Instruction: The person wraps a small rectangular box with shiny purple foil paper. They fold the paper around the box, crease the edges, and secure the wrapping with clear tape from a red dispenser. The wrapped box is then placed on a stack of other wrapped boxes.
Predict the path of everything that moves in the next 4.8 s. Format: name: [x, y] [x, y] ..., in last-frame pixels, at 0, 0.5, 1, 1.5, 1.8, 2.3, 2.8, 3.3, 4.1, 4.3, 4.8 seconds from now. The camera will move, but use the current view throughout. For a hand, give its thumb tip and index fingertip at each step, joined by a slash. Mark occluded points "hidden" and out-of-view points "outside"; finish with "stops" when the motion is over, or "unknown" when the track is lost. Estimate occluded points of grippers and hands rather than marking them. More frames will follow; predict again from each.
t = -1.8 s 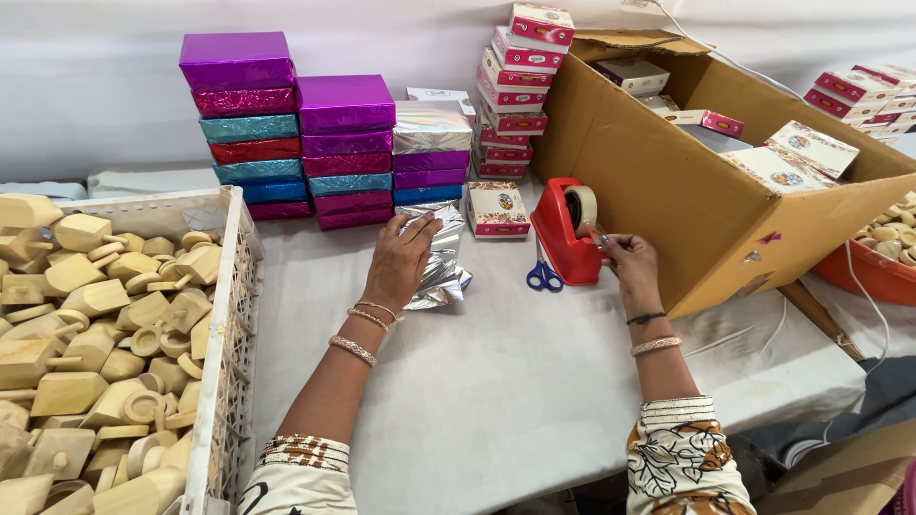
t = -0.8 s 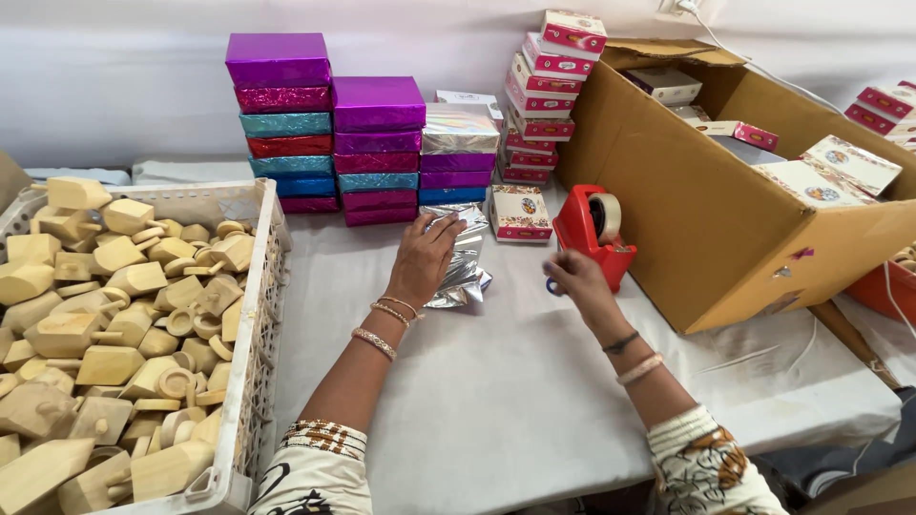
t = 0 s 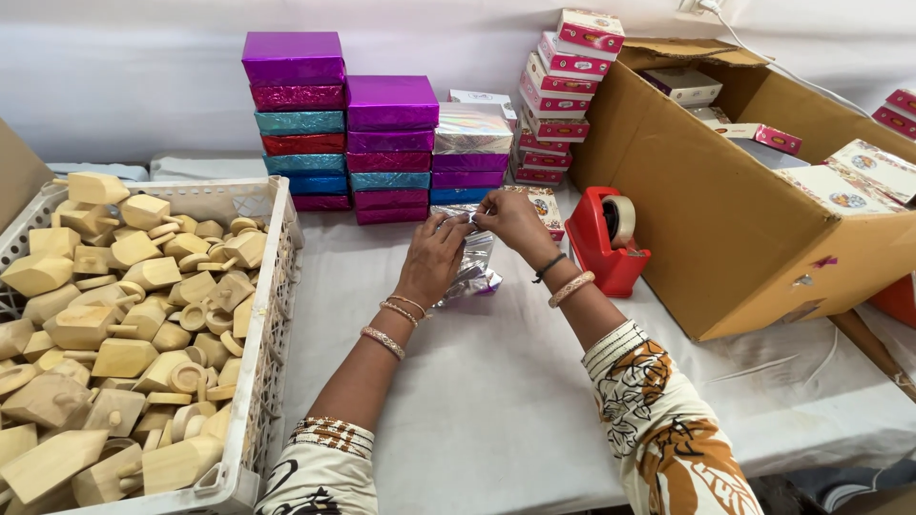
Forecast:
piece of clear tape: hidden hidden hidden hidden hidden hidden [638, 249] [643, 257] [472, 214] [464, 216] hidden
right hand: [475, 216]/[482, 214] [474, 222]/[484, 208] [486, 208]/[492, 203] [571, 222]/[568, 214] [657, 237]/[662, 243] [643, 239]/[639, 242] [648, 250]/[647, 248] [648, 259]/[649, 260] [477, 213]/[482, 212] [467, 213]/[472, 214] [466, 220]/[474, 211]

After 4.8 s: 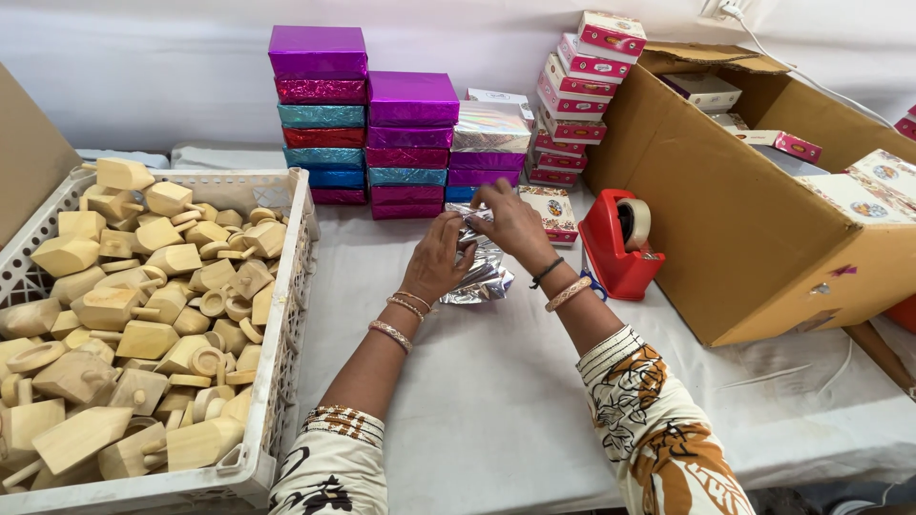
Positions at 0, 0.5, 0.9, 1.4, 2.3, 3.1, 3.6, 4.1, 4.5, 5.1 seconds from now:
small box in silver and purple foil: [477, 256] [477, 257] [457, 241] [442, 213] [487, 228] [477, 244] [470, 243] stops
left hand: [471, 245]/[461, 220] [477, 245]/[471, 227] [429, 218]/[413, 208] [396, 216]/[382, 222] [458, 253]/[450, 232] [459, 267]/[453, 241] stops
right hand: [471, 220]/[479, 212] [478, 214]/[485, 200] [515, 213]/[511, 230] [455, 239]/[457, 227] [511, 221]/[515, 198] [498, 222]/[521, 200] [482, 248]/[465, 239] [472, 253]/[466, 248] stops

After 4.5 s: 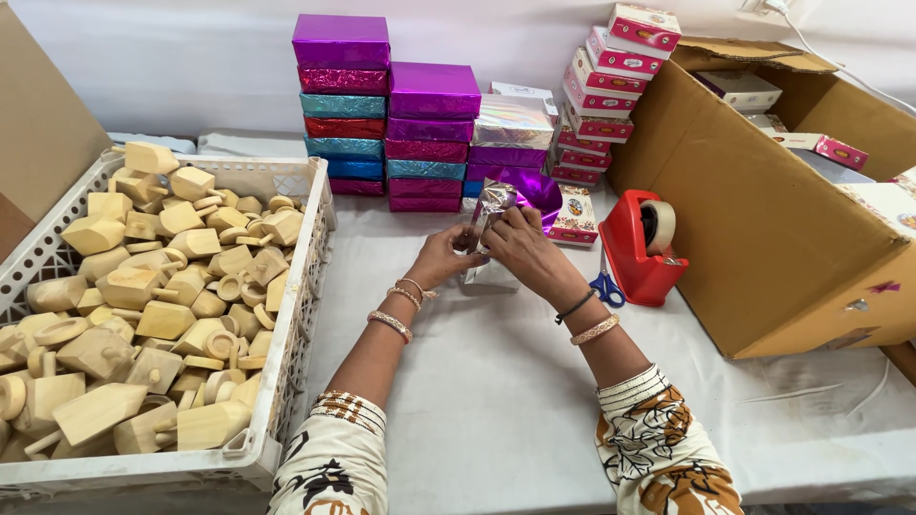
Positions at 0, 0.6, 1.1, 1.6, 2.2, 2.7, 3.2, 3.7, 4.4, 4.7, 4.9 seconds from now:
left hand: [486, 260]/[482, 238] [484, 259]/[481, 235] [487, 259]/[480, 235] [488, 261]/[482, 237] [489, 261]/[484, 235] [495, 260]/[488, 230] [492, 252]/[480, 221] [493, 224]/[484, 220] [494, 216]/[486, 210] [495, 212]/[490, 203] [496, 211]/[489, 202]
right hand: [497, 250]/[494, 240] [502, 248]/[494, 242] [494, 248]/[478, 231] [495, 253]/[478, 234] [490, 243]/[474, 206] [490, 251]/[476, 205] [554, 230]/[559, 172] [525, 228]/[528, 201] [545, 195]/[557, 187] [550, 186]/[557, 171] [530, 211]/[558, 183]

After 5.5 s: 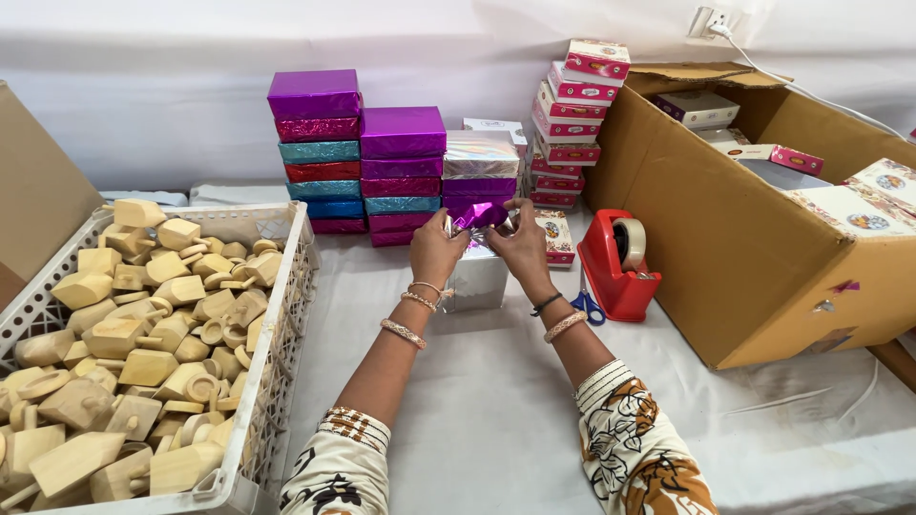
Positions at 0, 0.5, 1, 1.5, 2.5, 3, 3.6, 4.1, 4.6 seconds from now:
left hand: [466, 232]/[455, 217] [462, 232]/[449, 212] [458, 220]/[448, 210] [451, 223]/[440, 224] [454, 251]/[459, 247] [457, 252]/[466, 248] [444, 266]/[449, 258] [466, 268]/[470, 238] [480, 271]/[476, 258]
right hand: [486, 229]/[507, 204] [496, 218]/[514, 201] [469, 255]/[472, 244] [469, 254]/[463, 240] [468, 255]/[469, 228] [467, 252]/[465, 228] [467, 253]/[474, 243] [476, 246]/[477, 232] [492, 245]/[508, 217]

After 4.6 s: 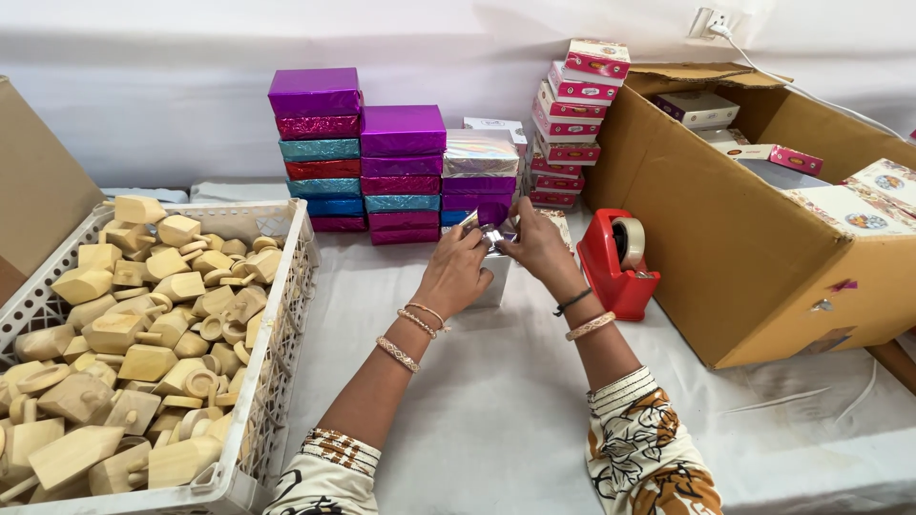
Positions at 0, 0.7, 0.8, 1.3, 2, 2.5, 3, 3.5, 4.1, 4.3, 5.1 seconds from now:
left hand: [486, 269]/[482, 256] [487, 268]/[486, 247] [483, 256]/[484, 235] [466, 243]/[473, 229] [475, 249]/[485, 242] [470, 243]/[474, 222] [468, 248]/[475, 218] [462, 249]/[477, 216] [467, 246]/[486, 212] [465, 247]/[487, 216] [464, 243]/[475, 222]
right hand: [498, 243]/[515, 215] [510, 234]/[516, 211] [506, 232]/[513, 210] [501, 237]/[508, 210] [493, 234]/[497, 215] [487, 239]/[491, 217] [483, 242]/[481, 218] [500, 238]/[494, 212] [505, 244]/[511, 236] [509, 248]/[515, 244] [496, 244]/[486, 236]

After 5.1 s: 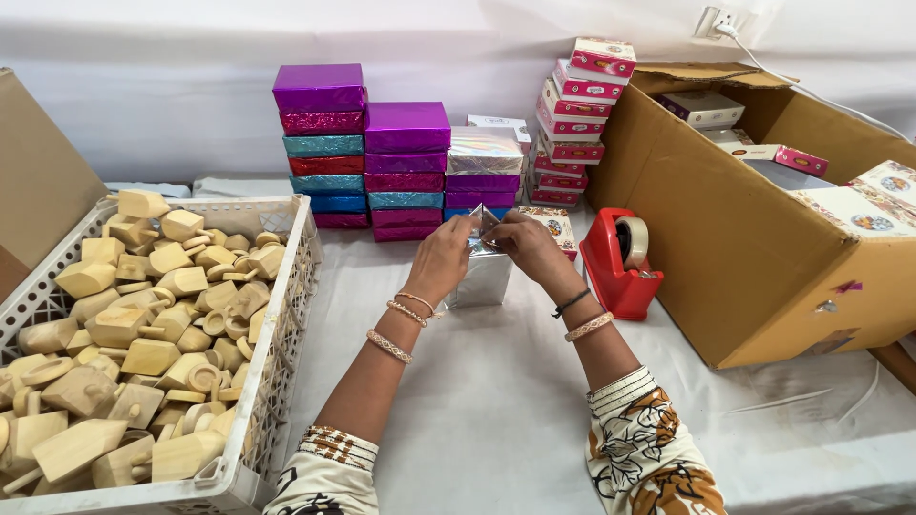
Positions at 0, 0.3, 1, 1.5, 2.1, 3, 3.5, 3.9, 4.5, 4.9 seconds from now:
left hand: [464, 244]/[475, 223] [466, 252]/[478, 245] [467, 251]/[477, 248] [456, 227]/[460, 204] [462, 214]/[461, 199] [462, 218]/[462, 206] [464, 216]/[459, 211] [462, 220]/[466, 216] [465, 224]/[468, 224] [467, 226]/[469, 224]
right hand: [496, 246]/[485, 237] [497, 243]/[487, 237] [501, 244]/[491, 234] [493, 237]/[497, 217] [488, 237]/[493, 200] [485, 217]/[484, 212] [486, 217]/[489, 210] [488, 219]/[488, 213] [489, 223]/[488, 209] [485, 215]/[483, 208]

